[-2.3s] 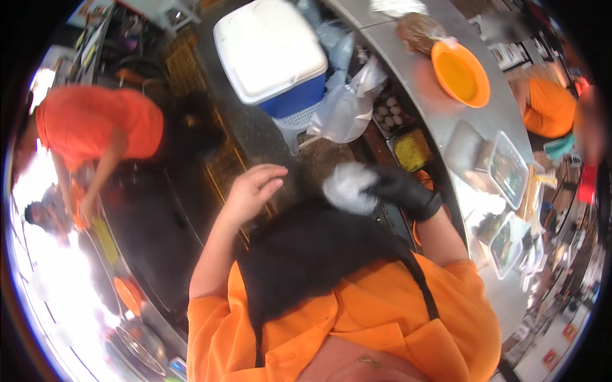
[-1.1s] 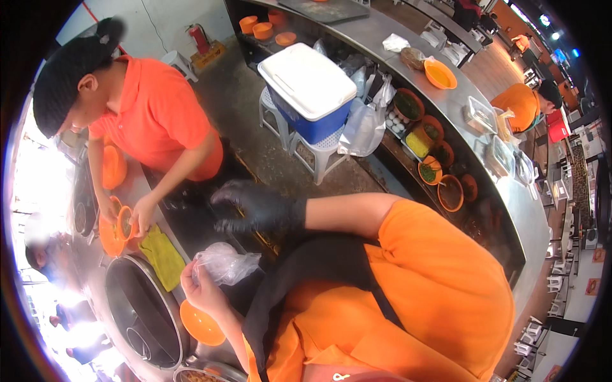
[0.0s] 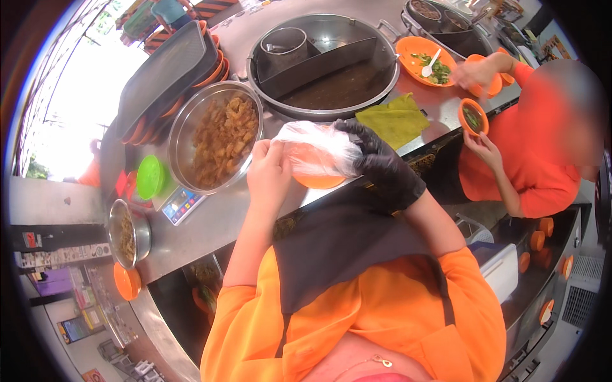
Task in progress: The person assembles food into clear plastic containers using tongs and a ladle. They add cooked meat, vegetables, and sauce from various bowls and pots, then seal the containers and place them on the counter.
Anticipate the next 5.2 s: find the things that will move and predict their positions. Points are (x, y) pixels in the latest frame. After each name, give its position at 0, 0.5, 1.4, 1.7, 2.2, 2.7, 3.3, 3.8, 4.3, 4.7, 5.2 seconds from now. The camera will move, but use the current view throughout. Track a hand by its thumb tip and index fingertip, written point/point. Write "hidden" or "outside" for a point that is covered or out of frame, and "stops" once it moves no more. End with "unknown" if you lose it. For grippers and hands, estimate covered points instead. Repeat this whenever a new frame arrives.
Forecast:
clear plastic bag: (318, 149) (319, 174) (332, 143) (345, 129) (410, 124) (437, 123) (417, 112) (410, 114) (399, 120) (394, 118) (379, 103)
orange bowl: (318, 172) (318, 172) (332, 164) (350, 161) (407, 138) (435, 135) (417, 124) (410, 126) (398, 132) (393, 129) (380, 115)
metal ladle: hidden hidden hidden hidden hidden (354, 62) (332, 93) (348, 88) (326, 69) (315, 60) (323, 30)
left hand: (284, 155)/(285, 143) (294, 171)/(298, 156) (310, 144)/(311, 134) (350, 156)/(341, 136) (375, 72)/(376, 66) (355, 62)/(354, 60) (345, 102)/(347, 99) (318, 127)/(337, 116) (324, 64)/(328, 66) (280, 26)/(286, 29) outside
right hand: (352, 157)/(338, 144) (338, 167)/(322, 159) (353, 165)/(351, 137) (365, 156)/(366, 121) (423, 149)/(429, 129) (458, 141)/(449, 132) (437, 124)/(433, 115) (445, 120)/(425, 113) (431, 129)/(416, 121) (428, 120)/(411, 113) (410, 99)/(393, 96)

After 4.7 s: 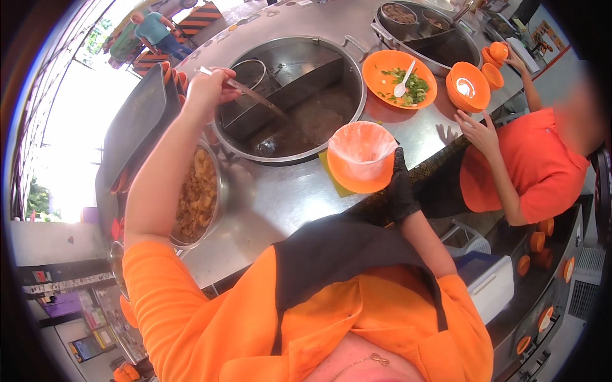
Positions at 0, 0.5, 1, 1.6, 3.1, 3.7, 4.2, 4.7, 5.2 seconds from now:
clear plastic bag: (362, 151) (345, 137) (335, 130) (337, 135) (351, 144) (351, 152) (335, 160) (321, 169) (296, 180)
orange bowl: (361, 164) (344, 150) (334, 145) (337, 147) (348, 161) (343, 172) (328, 181) (314, 189) (293, 201)
metal ladle: (268, 103) (265, 75) (273, 70) (293, 71) (277, 148) hidden hidden hidden hidden
left hand: (225, 73)/(234, 73) (153, 19)/(167, 17) (155, 1)/outside (157, 106)/(175, 94) (292, 147)/(289, 143) (292, 130)/(293, 143) (293, 146)/(297, 150) (292, 146)/(286, 138) (261, 154)/(263, 153)
right hand: (400, 150)/(383, 142) (379, 129)/(362, 125) (371, 123)/(355, 120) (373, 130)/(360, 125) (394, 140)/(378, 134) (395, 147)/(379, 138) (378, 151)/(362, 145) (361, 157)/(345, 154) (329, 174)/(318, 173)

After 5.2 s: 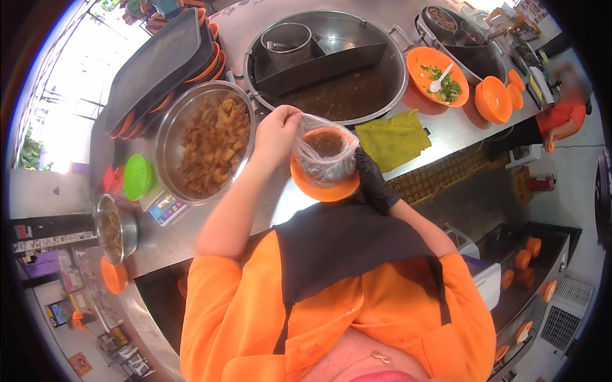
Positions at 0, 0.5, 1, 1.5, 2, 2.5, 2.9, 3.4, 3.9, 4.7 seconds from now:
clear plastic bag: (325, 150) (316, 156) (316, 159) (317, 162) (324, 165) (323, 165) (326, 153) (318, 157) (306, 161) (305, 167)
left hand: (297, 116)/(297, 115) (289, 128)/(292, 128) (282, 138)/(282, 133) (279, 156)/(279, 149) (282, 183)/(283, 178) (315, 179)/(304, 150) (325, 150)/(329, 138) (318, 151)/(317, 141) (305, 148)/(300, 143) (253, 172)/(255, 139)
right hand: (359, 150)/(346, 147) (352, 150)/(346, 149) (343, 144)/(348, 136) (369, 137)/(364, 123) (388, 120)/(381, 121) (377, 120)/(367, 119) (351, 118)/(344, 113) (296, 177)/(291, 155) (301, 170)/(293, 156) (325, 174)/(319, 160)

